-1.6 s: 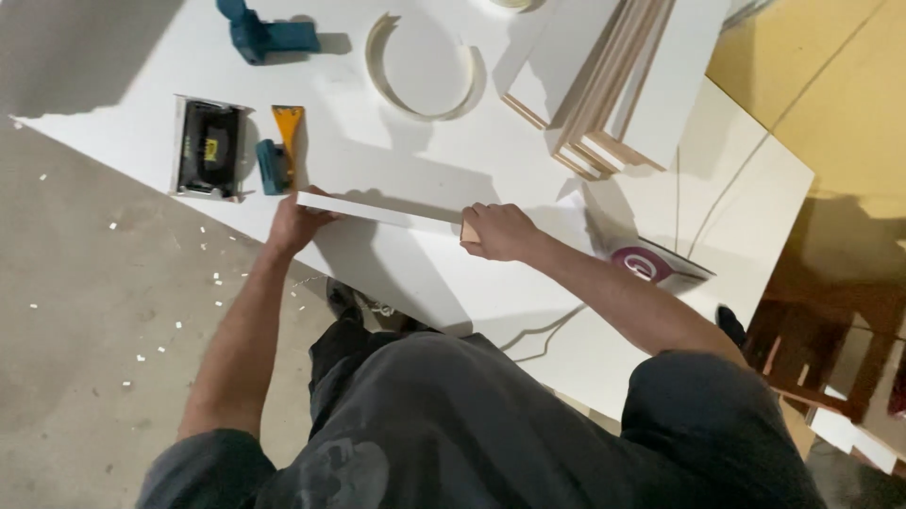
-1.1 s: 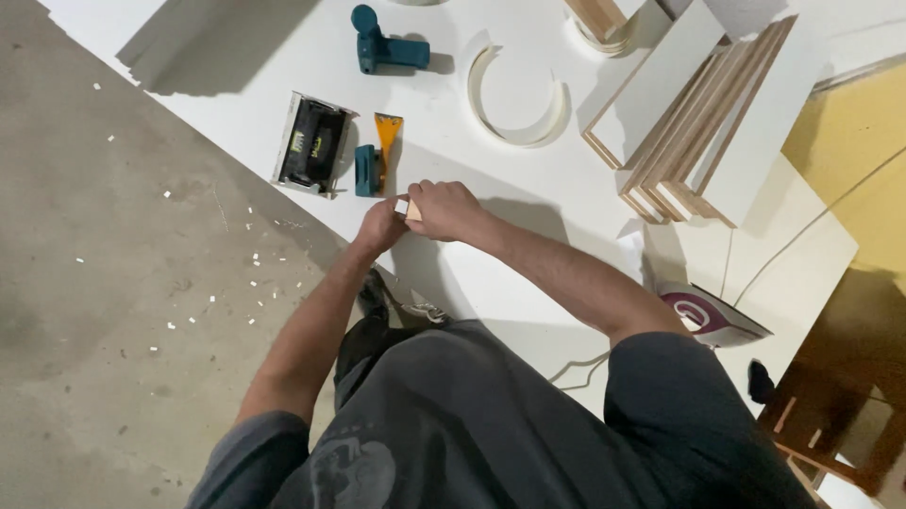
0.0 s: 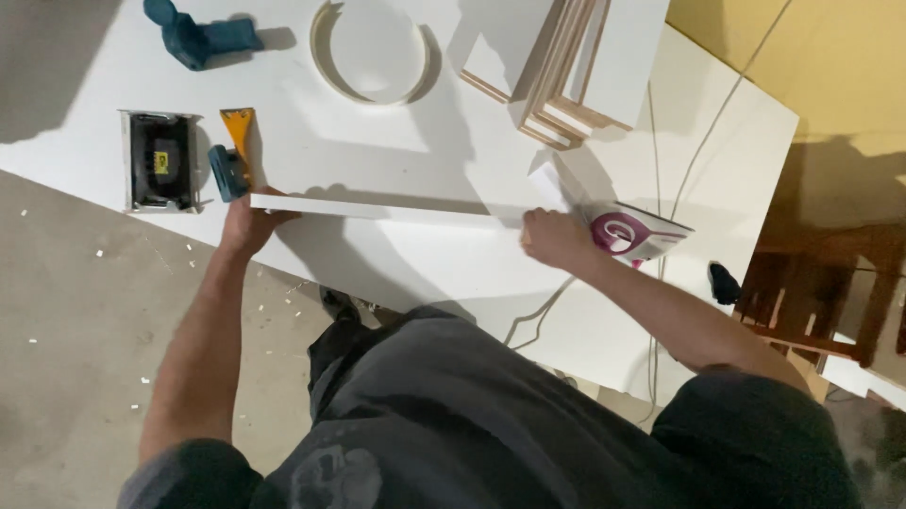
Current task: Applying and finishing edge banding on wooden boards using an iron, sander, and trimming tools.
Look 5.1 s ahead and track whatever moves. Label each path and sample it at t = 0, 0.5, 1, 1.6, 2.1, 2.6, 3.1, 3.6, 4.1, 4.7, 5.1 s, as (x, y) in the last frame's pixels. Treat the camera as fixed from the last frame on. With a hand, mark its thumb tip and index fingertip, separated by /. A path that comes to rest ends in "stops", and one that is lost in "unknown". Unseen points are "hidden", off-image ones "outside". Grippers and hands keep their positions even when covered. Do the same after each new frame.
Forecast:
small wooden block: hidden (500, 218) (350, 212) (280, 209) (455, 221) (531, 184) (455, 156) (459, 163) stops
long white board: (396, 215) (391, 211) (326, 209) (287, 205) (390, 215) (390, 215) (390, 218) (373, 215) (394, 221) (400, 224) (406, 219)
teal end cutter with knob: (198, 38) (198, 38) (198, 38) (198, 38) (198, 38) (198, 38) (198, 38) (190, 37) (204, 217) (236, 235) (245, 211)
left hand: (298, 218)/(287, 203) (300, 221)/(288, 208) (306, 218)/(294, 201) (301, 216)/(294, 200) (298, 217)/(287, 205) (298, 219)/(283, 200) (181, 190)/(170, 188) (189, 53)/(166, 52) (196, 234)/(171, 219) (227, 242)/(224, 229) (240, 217)/(230, 208)
right hand: (525, 244)/(532, 221) (497, 238)/(498, 210) (340, 223)/(340, 195) (258, 219)/(263, 185) (452, 228)/(456, 206) (526, 203)/(541, 182) (440, 167)/(447, 138) (362, 217)/(369, 203) (240, 271)/(250, 203) (271, 256)/(275, 197) (279, 234)/(285, 201)

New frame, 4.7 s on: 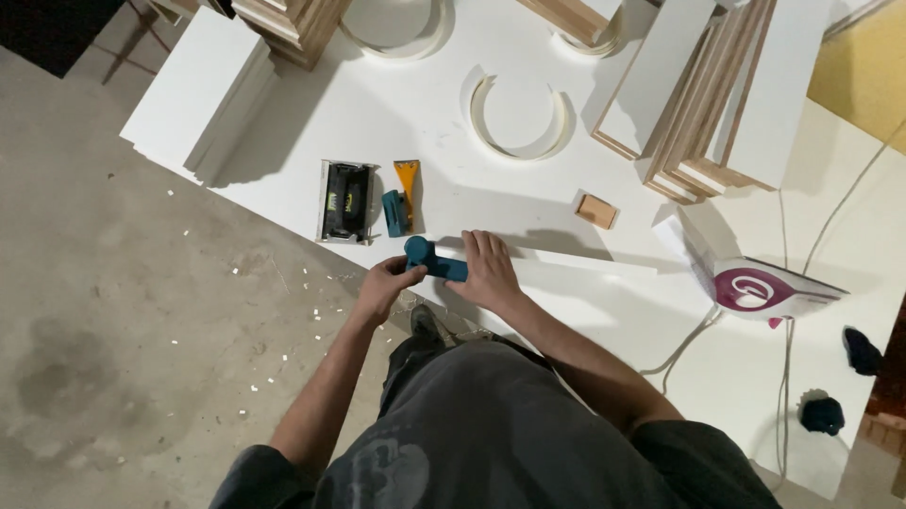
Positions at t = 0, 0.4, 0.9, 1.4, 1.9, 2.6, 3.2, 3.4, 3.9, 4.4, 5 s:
long white board: (545, 263) (545, 259) (541, 261) (539, 256) (539, 256) (539, 256) (539, 256) (502, 249) (513, 255) (529, 256) (543, 259)
teal end cutter with knob: (432, 263) (438, 243) (433, 243) (375, 286) (444, 292) (664, 231) (654, 266) (646, 267) (663, 275) (683, 274) (589, 340)
left hand: (427, 269)/(412, 257) (442, 249)/(421, 240) (440, 216)/(425, 229) (368, 289)/(359, 281) (445, 298)/(420, 253) (655, 246)/(637, 226) (664, 282)/(642, 262) (641, 278)/(636, 256) (635, 276)/(640, 256) (640, 286)/(658, 243) (572, 338)/(548, 343)
right hand: (449, 283)/(462, 234) (452, 265)/(461, 237) (449, 256)/(455, 234) (446, 239)/(454, 230) (461, 334)/(459, 291) (648, 295)/(657, 280) (629, 279)/(629, 283) (628, 282)/(630, 283) (674, 276)/(654, 274) (700, 266)/(678, 270) (598, 319)/(575, 316)

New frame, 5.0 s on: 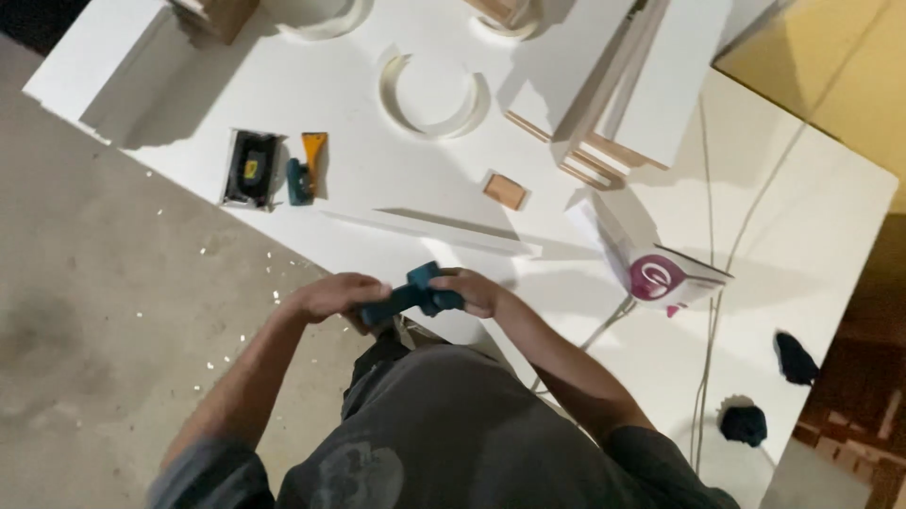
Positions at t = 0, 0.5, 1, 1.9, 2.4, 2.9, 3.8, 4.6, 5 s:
long white board: (432, 230) (432, 230) (417, 224) (402, 295) (418, 298) (425, 306) (410, 303) stops
teal end cutter with knob: (415, 294) (193, 186) (303, 82) (294, 74) stops
small teal edge trimmer: (299, 181) (299, 181) (299, 181) (299, 181) (299, 181) (283, 172) (290, 288) (328, 292) (455, 364)
left hand: (391, 289)/(390, 301) (222, 223)/(209, 212) (309, 108)/(285, 92) (401, 277)/(426, 266) (398, 298)/(428, 291) (408, 299)/(429, 292) (394, 301)/(425, 293) stops
right hand: (427, 274)/(422, 275) (342, 289)/(363, 288) (436, 212)/(432, 243) (417, 308)/(417, 319) (412, 298)/(415, 323) (273, 158)/(290, 159) (293, 295)/(309, 300) (336, 296)/(347, 304) (463, 362)/(465, 367)

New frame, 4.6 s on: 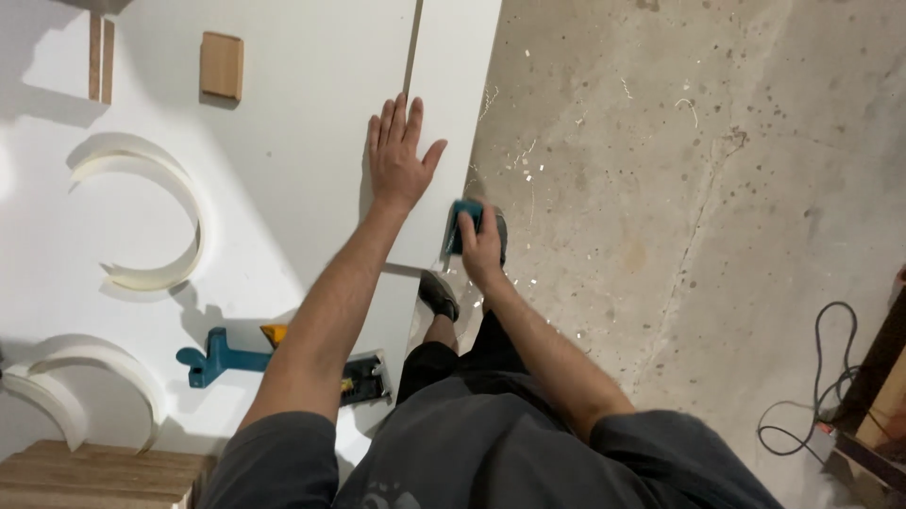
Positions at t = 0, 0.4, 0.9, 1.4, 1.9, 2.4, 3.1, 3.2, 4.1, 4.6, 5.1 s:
small teal edge trimmer: (463, 226) (504, 28) (569, 14) (312, 145) (299, 143) stops
black hand sander: (362, 380) (362, 380) (362, 380) (362, 380) (327, 381) (489, 268) (471, 161) (453, 256) (476, 126) (469, 158) (450, 249)
left hand: (444, 139)/(417, 99) (447, 144)/(423, 99) (449, 138)/(424, 95) (438, 142)/(414, 107) (450, 137)/(418, 102) (426, 130)/(412, 98) (419, 126)/(412, 95) (419, 124)/(411, 92) (428, 130)/(418, 97) (416, 125)/(416, 97) (411, 124)/(414, 96)
right hand: (464, 213)/(470, 198) (498, 13)/(504, 11) outside (314, 151)/(308, 122) (373, 377)/(382, 363) (493, 275)/(494, 271) (490, 146)/(486, 168) (466, 223)/(469, 226) (498, 78)/(496, 90) (483, 117)/(476, 133) (465, 222)/(466, 232)

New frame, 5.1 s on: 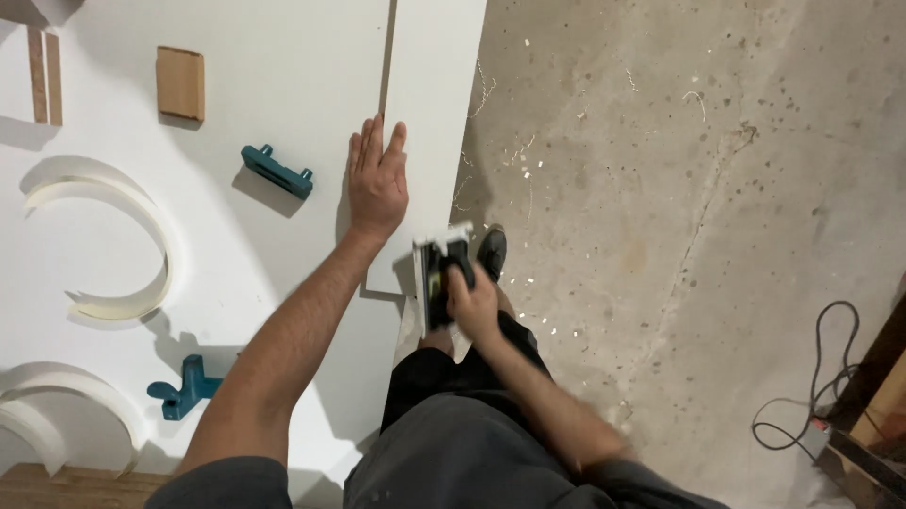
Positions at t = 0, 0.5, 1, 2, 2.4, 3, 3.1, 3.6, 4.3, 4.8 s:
black hand sander: (443, 280) (452, 216) (484, 61) (359, 405) stops
yellow scraper: hidden hidden hidden (256, 374) (380, 349) (429, 334) (430, 332) (437, 303) (468, 122) (536, 1)
right hand: (458, 257)/(459, 266) (464, 217)/(464, 225) (496, 34)/(496, 33) (296, 360)/(285, 355) (381, 357)/(391, 342) (429, 329)/(424, 332) (428, 329)/(423, 330) (435, 296)/(430, 301) (464, 120)/(456, 123) (519, 7)/(516, 11)

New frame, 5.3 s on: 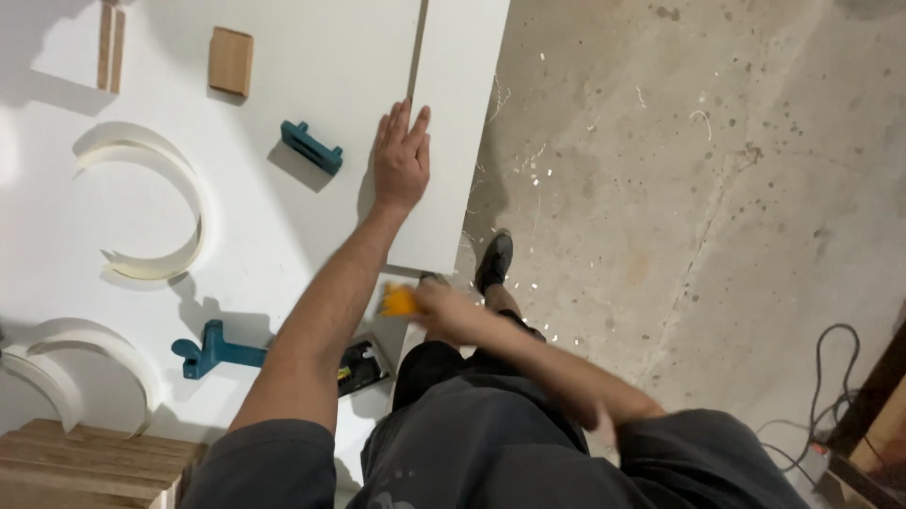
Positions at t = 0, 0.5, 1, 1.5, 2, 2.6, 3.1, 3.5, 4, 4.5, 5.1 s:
black hand sander: (360, 366) (366, 344) (489, 288) (491, 162) (484, 173) (505, 80) (506, 57) (507, 57) (480, 156) (482, 172) (461, 246)
yellow scraper: (403, 301) (296, 283) stops
left hand: (426, 134)/(428, 107) (430, 131)/(428, 104) (445, 138)/(429, 102) (434, 140)/(431, 111) (429, 139)/(430, 110) (431, 139)/(430, 109) (429, 142)/(429, 112) (430, 141)/(431, 112) (426, 139)/(429, 110) (417, 136)/(426, 110) (413, 138)/(422, 111)
right hand: (410, 312)/(407, 290) (322, 382)/(322, 381) (498, 288)/(495, 278) (508, 149)/(497, 155) (493, 160)/(492, 171) (515, 76)/(515, 90) (525, 37)/(522, 52) (519, 36)/(514, 55) (490, 131)/(491, 142) (499, 156)/(495, 179) (466, 222)/(469, 229)

